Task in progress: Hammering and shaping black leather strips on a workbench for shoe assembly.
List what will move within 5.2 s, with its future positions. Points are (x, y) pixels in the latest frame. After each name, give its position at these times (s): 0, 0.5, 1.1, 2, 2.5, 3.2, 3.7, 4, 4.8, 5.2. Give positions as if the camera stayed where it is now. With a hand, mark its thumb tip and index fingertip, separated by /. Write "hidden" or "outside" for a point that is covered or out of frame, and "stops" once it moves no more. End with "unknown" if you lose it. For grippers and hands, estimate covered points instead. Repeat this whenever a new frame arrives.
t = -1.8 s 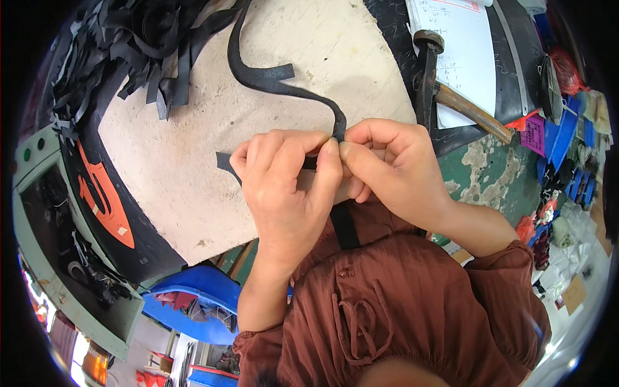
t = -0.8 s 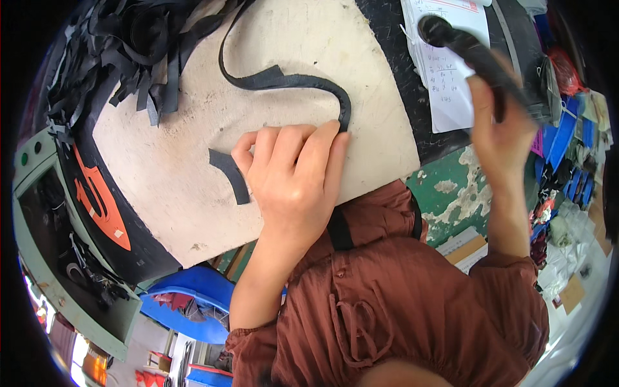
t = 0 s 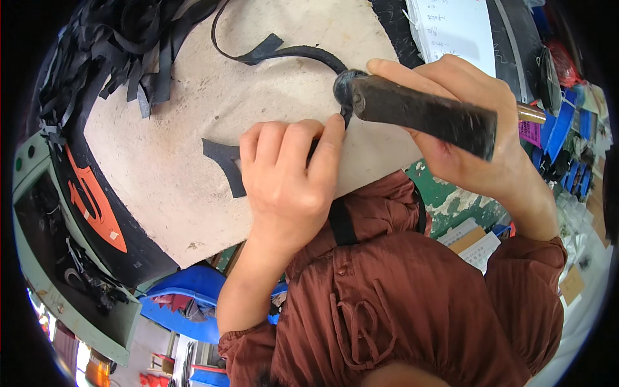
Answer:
hammer with wooden handle: (416, 111) (407, 137) (410, 135) (403, 153) (408, 138) (433, 73) (421, 114) (416, 129) (411, 138) (418, 122)
long black leather strip with forked ends: (321, 55) (324, 62) (326, 61) (324, 65) (325, 64) (330, 27) (327, 30) (328, 29) (329, 29) (333, 33)
left hand: (331, 144)/(333, 125) (326, 149)/(329, 125) (318, 159)/(323, 137) (308, 162)/(321, 136) (301, 174)/(312, 142) (334, 133)/(350, 95) (331, 136)/(339, 108) (324, 138)/(335, 120) (308, 154)/(326, 127) (302, 165)/(316, 136)
right hand: (414, 109)/(377, 68) (410, 121)/(373, 83) (412, 133)/(369, 89) (407, 140)/(365, 102) (407, 140)/(366, 103) (417, 84)/(393, 41) (420, 103)/(384, 60) (417, 112)/(381, 69) (413, 119)/(373, 83) (410, 126)/(372, 86)

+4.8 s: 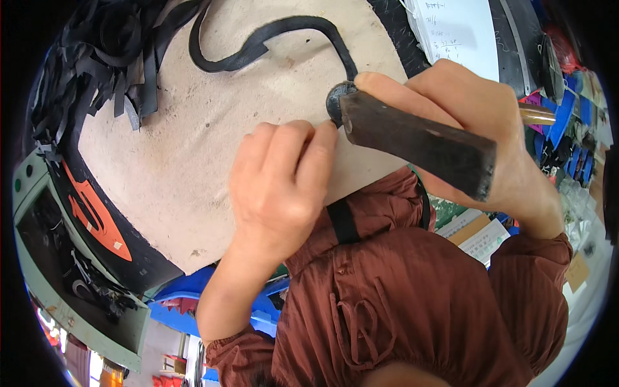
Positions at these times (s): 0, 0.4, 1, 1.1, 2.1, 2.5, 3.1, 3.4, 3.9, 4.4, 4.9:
hammer with wooden handle: (413, 137) (420, 120) (405, 127) (389, 165) (357, 201) (346, 159) (335, 215) (346, 49) (436, 35) (430, 42) (420, 42)
long black leather strip with forked ends: (317, 23) (323, 27) (312, 28) (321, 28) (324, 52) (314, 58) (303, 61) (329, 109) (272, 158) (249, 149) (251, 144)
left hand: (304, 157)/(321, 128) (299, 169)/(311, 138) (287, 183)/(294, 149) (286, 185)/(292, 151) (269, 206)/(268, 181) (263, 218)/(258, 191) (263, 223)/(258, 198) (338, 176)/(328, 134) (205, 192)/(190, 171) (241, 141)/(234, 136) (257, 172)/(273, 140)
right hand: (414, 116)/(369, 80) (410, 123)/(368, 83) (399, 136)/(354, 96) (394, 139)/(347, 101) (363, 169)/(301, 149) (347, 161)/(285, 141) (322, 185)/(257, 174) (321, 94)/(303, 58) (414, 54)/(414, 28) (410, 58)/(404, 24) (399, 57)/(390, 22)

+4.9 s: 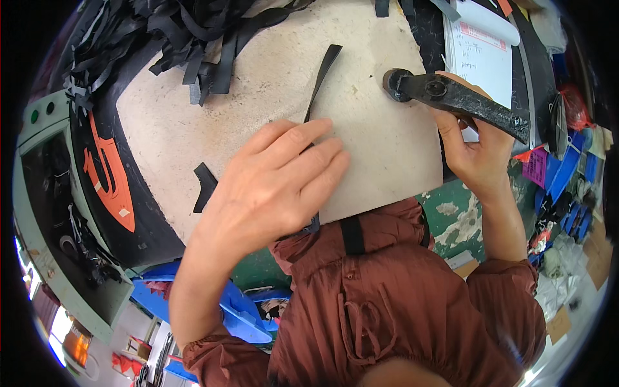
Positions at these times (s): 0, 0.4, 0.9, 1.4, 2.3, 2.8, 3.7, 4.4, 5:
hammer with wooden handle: (453, 97) (450, 95) (443, 103) (425, 90) (411, 84) (407, 118) (404, 137) (405, 116) (381, 105)
long black leather strip with forked ends: (309, 147) (338, 208) (355, 186) (359, 180) (363, 176) (365, 179) (360, 181) (366, 182) (356, 162)
left hand: (301, 173)/(327, 149) (305, 164)/(307, 144) (335, 105)/(330, 94) (333, 118)/(334, 99) (326, 138)/(328, 108) (321, 138)/(321, 117) (303, 154)/(312, 132) (298, 151)/(310, 129) (290, 142)/(301, 113)
right hand: (434, 105)/(434, 76) (434, 105)/(434, 77) (422, 104)/(414, 65) (409, 95)/(379, 61) (402, 90)/(363, 57) (394, 109)/(353, 75) (384, 123)/(339, 84) (392, 118)/(353, 84) (367, 113)/(324, 76)

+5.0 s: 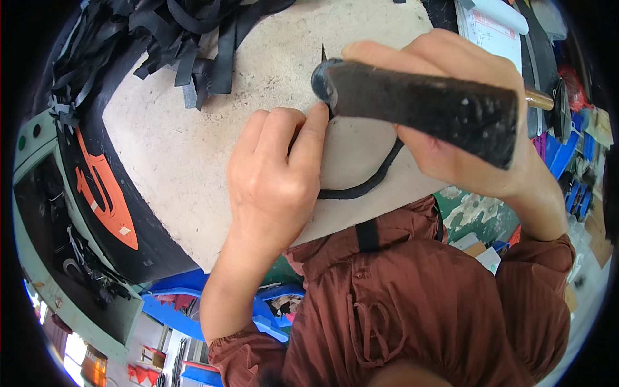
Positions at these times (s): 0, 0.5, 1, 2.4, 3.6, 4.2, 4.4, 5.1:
hammer with wooden handle: (418, 102) (421, 96) (431, 54) (408, 81) (391, 80) (385, 121) (385, 101) (360, 147)
long black leather strip with forked ends: (387, 164) (386, 165) (400, 146) (388, 169) (386, 172) (381, 184) (384, 182) (363, 196)
left hand: (305, 142)/(317, 110) (300, 160)/(310, 120) (301, 145)/(311, 114) (299, 176)/(298, 142) (249, 163)/(245, 148) (284, 167)/(292, 137) (279, 175)/(287, 145) (275, 190)/(278, 160)
right hand: (398, 109)/(354, 67) (388, 99)/(348, 67) (392, 79)/(356, 46) (388, 89)/(352, 55) (372, 94)/(338, 62) (362, 113)/(313, 83) (361, 111)/(311, 81) (347, 119)/(294, 96)

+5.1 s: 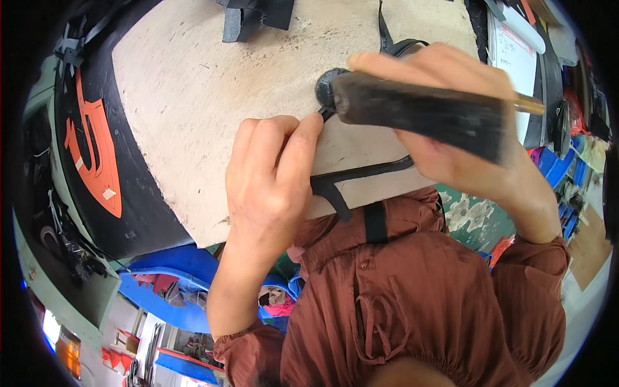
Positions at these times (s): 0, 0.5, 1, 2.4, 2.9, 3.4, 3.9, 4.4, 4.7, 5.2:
hammer with wooden handle: (414, 108) (399, 108) (393, 110) (472, 101) (471, 79) (414, 88) (425, 69) (398, 86) (401, 92) (397, 99)
long black leather strip with forked ends: (401, 164) (391, 169) (384, 169) (398, 183) (418, 149) (399, 161) (400, 156) (395, 160) (392, 162) (385, 166)
left hand: (300, 153)/(313, 117) (297, 163)/(303, 127) (326, 180)/(307, 147) (310, 129)/(298, 104) (310, 112)/(299, 98) (313, 126)/(309, 106) (306, 136)/(313, 103) (304, 144)/(310, 106) (291, 150)/(299, 108) (285, 145)/(298, 114)
right hand: (399, 83)/(362, 44) (388, 93)/(343, 65) (376, 98)/(330, 71) (441, 103)/(431, 65) (446, 77)/(430, 33) (391, 90)/(350, 50) (390, 76)/(346, 38) (383, 88)/(337, 45) (380, 98)/(330, 61) (378, 110)/(333, 67)

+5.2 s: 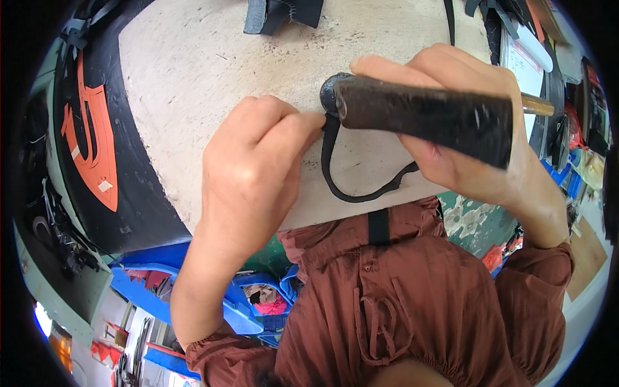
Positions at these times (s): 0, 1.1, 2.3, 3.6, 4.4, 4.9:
hammer with wooden handle: (419, 110) (407, 129) (400, 155) (380, 130) (387, 154) (503, 24)
long black leather strip with forked ends: (401, 174) (400, 192) (386, 197) (376, 199) (371, 201) (407, 165)
left hand: (300, 146)/(317, 116) (299, 146)/(319, 117) (281, 178)/(295, 143) (264, 190)/(270, 157) (269, 199)/(266, 161) (334, 190)/(332, 168)
right hand: (399, 118)/(361, 73) (406, 128)/(356, 75) (385, 139)/(336, 96) (367, 137)/(313, 102) (352, 146)/(285, 119) (481, 38)/(491, 20)

